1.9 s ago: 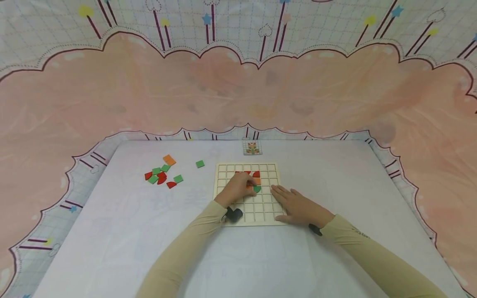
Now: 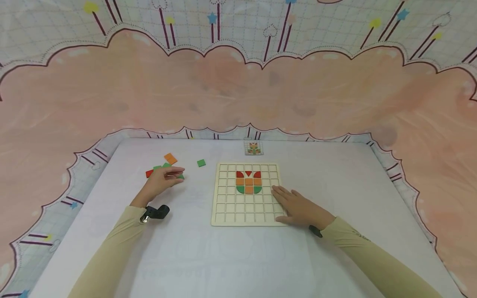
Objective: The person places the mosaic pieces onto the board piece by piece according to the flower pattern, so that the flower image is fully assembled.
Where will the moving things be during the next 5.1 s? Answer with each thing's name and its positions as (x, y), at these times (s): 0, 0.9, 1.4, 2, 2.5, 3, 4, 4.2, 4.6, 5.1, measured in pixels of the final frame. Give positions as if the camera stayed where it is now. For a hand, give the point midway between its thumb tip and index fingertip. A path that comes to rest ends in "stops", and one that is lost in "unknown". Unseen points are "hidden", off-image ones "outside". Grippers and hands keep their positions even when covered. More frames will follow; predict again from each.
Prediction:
green square tile: (180, 176) (179, 177) (183, 178) (183, 178) (185, 178) (197, 177) (244, 194) (248, 197) stops
left hand: (179, 175) (175, 178) (179, 178) (178, 179) (179, 179) (191, 179) (239, 196) (243, 198) stops

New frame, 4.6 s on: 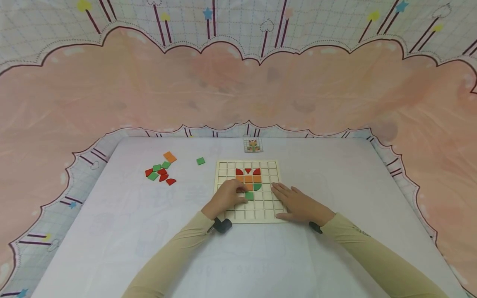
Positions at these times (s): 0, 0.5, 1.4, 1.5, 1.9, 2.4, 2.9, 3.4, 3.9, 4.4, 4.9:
red quarter-circle tile: (171, 181) (171, 181) (171, 181) (171, 181) (171, 181) (172, 181) (172, 180) (175, 181) (179, 182) (189, 183) (219, 186)
left hand: (244, 197) (243, 197) (243, 196) (243, 196) (227, 188) (175, 178) (169, 181) (172, 182) (174, 183) (185, 184) (214, 187)

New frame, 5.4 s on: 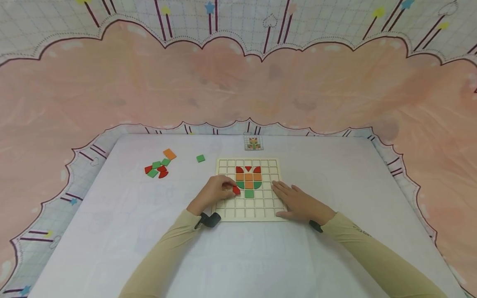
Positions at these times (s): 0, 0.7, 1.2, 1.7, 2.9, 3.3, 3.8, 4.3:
red quarter-circle tile: (163, 175) (163, 175) (163, 175) (163, 175) (164, 174) (173, 177) (189, 178) (191, 178)
left hand: (232, 191) (234, 193) (235, 194) (232, 194) (160, 176) (168, 177) (185, 178) (187, 179)

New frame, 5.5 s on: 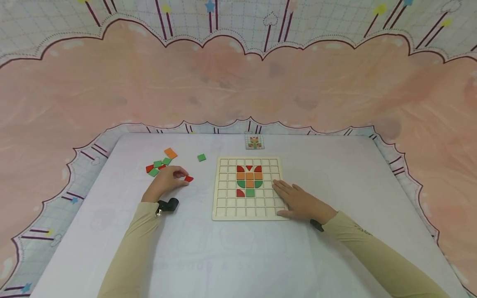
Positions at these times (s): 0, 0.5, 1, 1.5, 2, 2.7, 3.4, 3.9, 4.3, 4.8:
red quarter-circle tile: (189, 179) (188, 178) (194, 176) (204, 176) (204, 176) (205, 176) (241, 181) (257, 188) (261, 191) (261, 192)
left hand: (183, 180) (180, 178) (184, 175) (200, 176) (200, 177) (201, 177) (237, 182) (254, 190) (257, 192) (259, 192)

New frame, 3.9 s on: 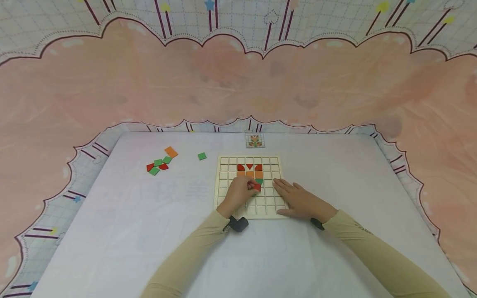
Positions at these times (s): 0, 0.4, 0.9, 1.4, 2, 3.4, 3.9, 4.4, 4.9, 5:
green square tile: (202, 156) (202, 156) (202, 156) (202, 156) (202, 156) (202, 157) (202, 158) (202, 160) (217, 171) (220, 174)
left hand: (254, 189) (257, 191) (259, 191) (254, 195) (254, 194) (198, 158) (197, 159) (197, 161) (212, 173) (215, 175)

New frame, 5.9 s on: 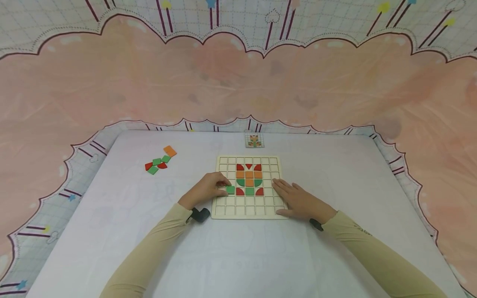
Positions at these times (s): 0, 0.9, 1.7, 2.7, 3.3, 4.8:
green square tile: (153, 170) (153, 170) hidden (152, 169) (152, 169) (207, 173)
left hand: (225, 191) (225, 191) (174, 159) (147, 168) (148, 171) (202, 174)

